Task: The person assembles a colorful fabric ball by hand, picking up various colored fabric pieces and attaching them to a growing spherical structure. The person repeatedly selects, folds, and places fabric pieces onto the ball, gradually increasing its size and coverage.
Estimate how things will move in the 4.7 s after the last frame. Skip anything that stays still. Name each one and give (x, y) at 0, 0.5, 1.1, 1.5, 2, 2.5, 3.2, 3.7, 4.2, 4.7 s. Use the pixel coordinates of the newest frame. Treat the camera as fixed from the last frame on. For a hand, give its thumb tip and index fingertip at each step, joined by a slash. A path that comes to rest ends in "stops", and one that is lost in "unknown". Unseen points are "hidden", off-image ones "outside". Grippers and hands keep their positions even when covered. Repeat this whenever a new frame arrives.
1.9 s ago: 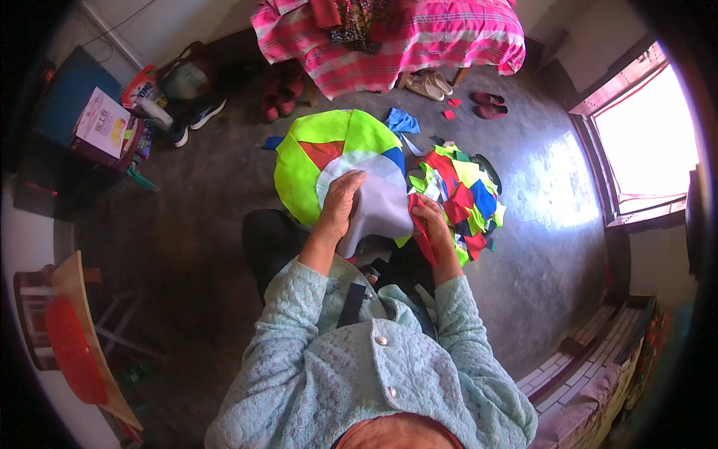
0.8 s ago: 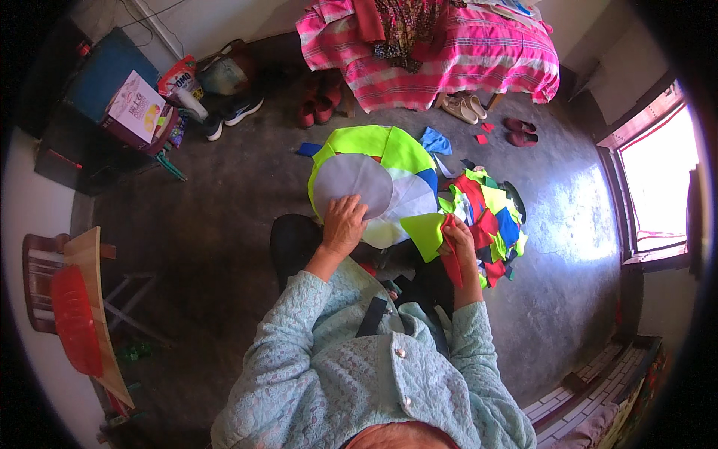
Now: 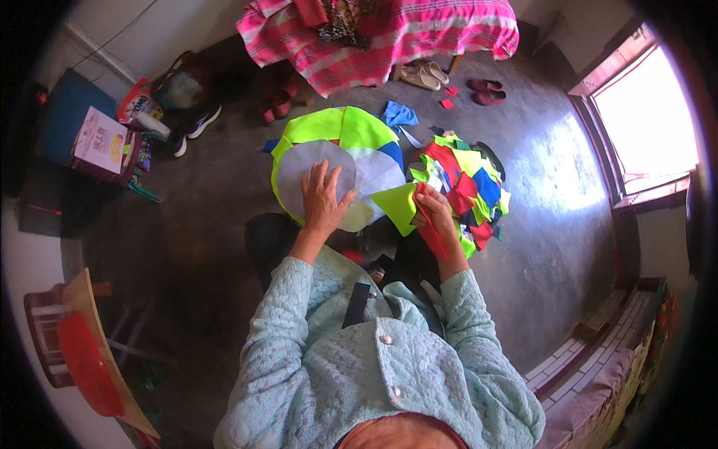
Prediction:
neon yellow fabric piece: (397, 205) (403, 205) (375, 198) (250, 131) (302, 143) (312, 146) stops
red fabric piece: (430, 224) (431, 228) (430, 224) (430, 224) (431, 227) (428, 225) (414, 226) (392, 210) (381, 162) (379, 153)
left hand: (355, 193)/(341, 170) (413, 220)/(405, 180) (366, 185)/(371, 179) (241, 130)/(250, 130) (347, 165)/(333, 142) (397, 200)/(391, 187) (410, 213)/(401, 210) (384, 197)/(388, 196) (374, 152)/(375, 132) (362, 150)/(350, 129)
right hand: (420, 193)/(414, 194) (424, 193)/(417, 192) (425, 191)/(414, 186) (425, 189)/(415, 186) (426, 191)/(416, 186) (425, 186)/(411, 182) (405, 196)/(399, 190) (431, 194)/(425, 187) (420, 222)/(419, 214) (423, 221)/(422, 215)

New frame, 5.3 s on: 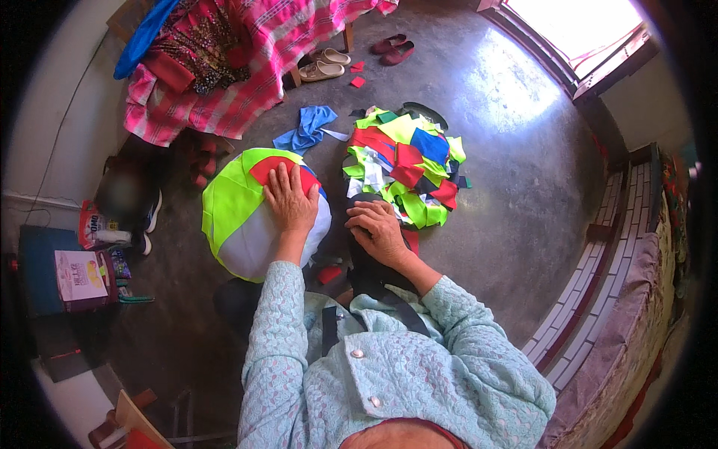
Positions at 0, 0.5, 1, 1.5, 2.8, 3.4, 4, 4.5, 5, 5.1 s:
dark green fabric strip: hidden hidden hidden hidden hidden (446, 129) (381, 207) (377, 226) (370, 239) (369, 245)
neon yellow fabric piece: hidden hidden hidden hidden (428, 140) (467, 106) (399, 162) (406, 182) (411, 191) (407, 192)
royal blue fabric piece: (430, 146) (430, 146) (430, 146) (430, 146) hidden hidden hidden hidden (363, 209) (366, 210)
red fabric piece: hidden hidden hidden hidden hidden (443, 181) (416, 246) (407, 266) stops
left hand: (314, 187)/(294, 165) (311, 189)/(293, 169) (311, 192)/(293, 170) (310, 199)/(291, 176) (314, 199)/(293, 180) (315, 196)/(295, 172) (319, 185)/(294, 166) (348, 225)/(345, 213) (349, 243)/(354, 229) (340, 250)/(349, 233)
right hand: (356, 232)/(352, 226) (368, 226)/(363, 221) (405, 200)/(404, 197) (412, 180)/(421, 171) (435, 149)/(438, 149) (462, 130)/(453, 126) (401, 191)/(391, 181) (405, 221)/(396, 209) (422, 215)/(403, 203) (408, 216)/(399, 204)

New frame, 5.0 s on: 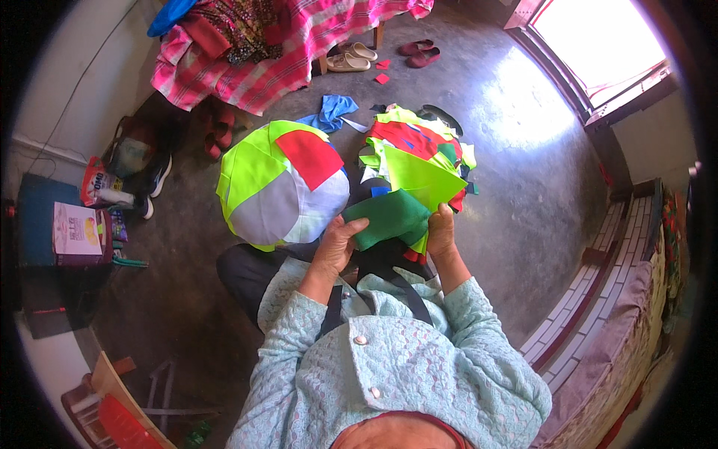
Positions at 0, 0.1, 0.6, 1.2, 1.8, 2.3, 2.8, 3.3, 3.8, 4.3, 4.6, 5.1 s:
dark green fabric strip: (387, 218) (385, 224) (330, 231) (261, 161) (275, 108) (255, 142) stops
neon yellow fabric piece: (429, 181) (424, 181) (447, 194) (431, 202) (435, 208) (439, 208) (431, 206) (392, 202) (382, 195) (333, 195) (308, 188) (237, 186)
neon yellow fabric piece: (420, 242) (419, 244) (416, 229) (410, 234) (413, 235) (417, 233) (407, 233) (400, 239) (402, 232) stops
royal blue fabric piece: (380, 192) (383, 195) (399, 200) (399, 202) (401, 202) (403, 200) hidden hidden hidden (394, 198) stops
left hand: (365, 220)/(370, 209) (357, 226)/(365, 212) (292, 235)/(312, 212) (225, 161)/(252, 128) (218, 112)/(230, 98) (222, 150)/(216, 147) (258, 192)/(253, 189) (380, 216)/(370, 188) (359, 194)/(363, 189) (309, 189)/(314, 179) (285, 184)/(291, 171) (218, 198)/(218, 193)
right hand: (436, 204)/(419, 191) (423, 204)/(414, 192) (425, 209)/(423, 198) (421, 214)/(422, 202) (424, 215)/(425, 202) (423, 213)/(427, 204) (415, 214)/(418, 204) (403, 220)/(403, 206) (397, 225)/(398, 203) (403, 224)/(403, 209) stops

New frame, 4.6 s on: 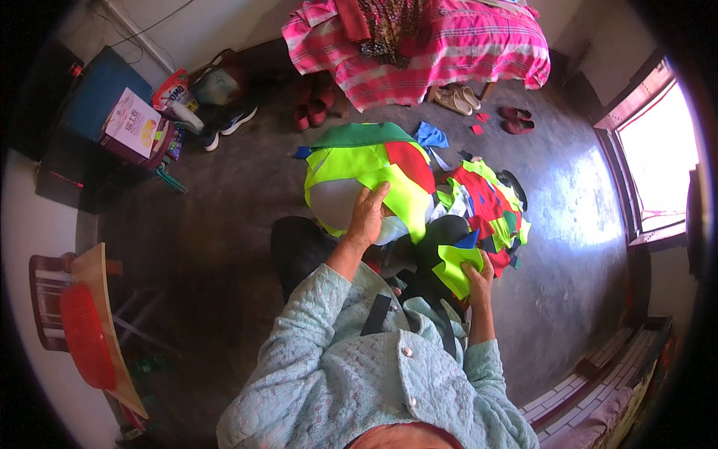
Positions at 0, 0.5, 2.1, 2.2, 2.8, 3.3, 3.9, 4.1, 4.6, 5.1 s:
neon yellow fabric piece: (401, 196) (327, 163) (338, 165) stops
neon yellow fabric piece: (457, 268) (456, 268) (459, 266) (460, 266) (462, 264) (439, 255) (398, 193) (389, 202) (379, 211) (382, 229)
royal blue fabric piece: (468, 240) (469, 240) (467, 238) (468, 238) (470, 235) (467, 243) (455, 255) stops
left hand: (385, 183)/(391, 175) (304, 165)/(305, 161) (400, 229)/(401, 224) (409, 235)/(409, 230) (450, 273)/(447, 262) (417, 247)/(425, 239) (377, 192)/(386, 174) (366, 202)/(368, 197) (353, 219)/(344, 198) (358, 221)/(348, 197)

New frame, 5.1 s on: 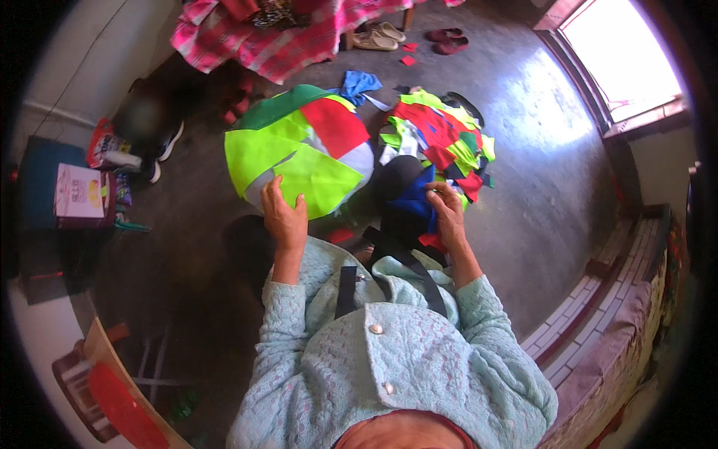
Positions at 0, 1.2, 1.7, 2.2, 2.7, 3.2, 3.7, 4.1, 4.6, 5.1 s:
royal blue fabric piece: (414, 199) (377, 188) (364, 176) (330, 164) (332, 151) (331, 151) (338, 153) stops
left hand: (301, 196)/(281, 177) (347, 182)/(344, 177) (341, 135)/(336, 134) (304, 145)/(302, 137) (299, 143)/(298, 132) (307, 158)/(293, 149) (337, 175)/(319, 150) (360, 186)/(344, 160) (426, 245)/(434, 213) (424, 231)/(424, 204)
right hand: (428, 192)/(426, 186) (419, 212)/(424, 202) (418, 209)/(423, 200) (418, 208)/(423, 202) (419, 208)/(424, 202) (420, 208)/(424, 203) (420, 207)/(425, 202) (445, 193)/(434, 190) (465, 187)/(437, 185) (482, 191)/(446, 177)

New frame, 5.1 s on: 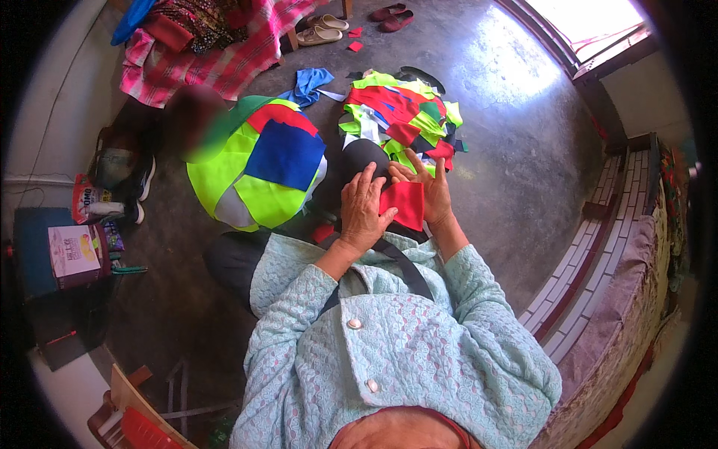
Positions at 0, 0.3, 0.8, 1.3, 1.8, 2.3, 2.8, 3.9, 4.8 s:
red fabric piece: (403, 204) (403, 205) (405, 205) (372, 190) (370, 175) (285, 92) (267, 122) stops
left hand: (394, 211)/(386, 184) (393, 211)/(386, 193) (389, 210)/(381, 203) (352, 193)/(341, 177) (347, 161)/(354, 146) (266, 102)/(261, 87) (246, 140)/(235, 128) (293, 130)/(273, 114) (292, 137)/(273, 116)
right hand: (445, 157)/(405, 152) (450, 163)/(418, 156) (416, 198)/(412, 177) (424, 171)/(425, 164) (414, 196)/(415, 186) (398, 201)/(406, 186) (396, 201)/(405, 186) (402, 185)/(401, 187) (374, 156)/(384, 140)

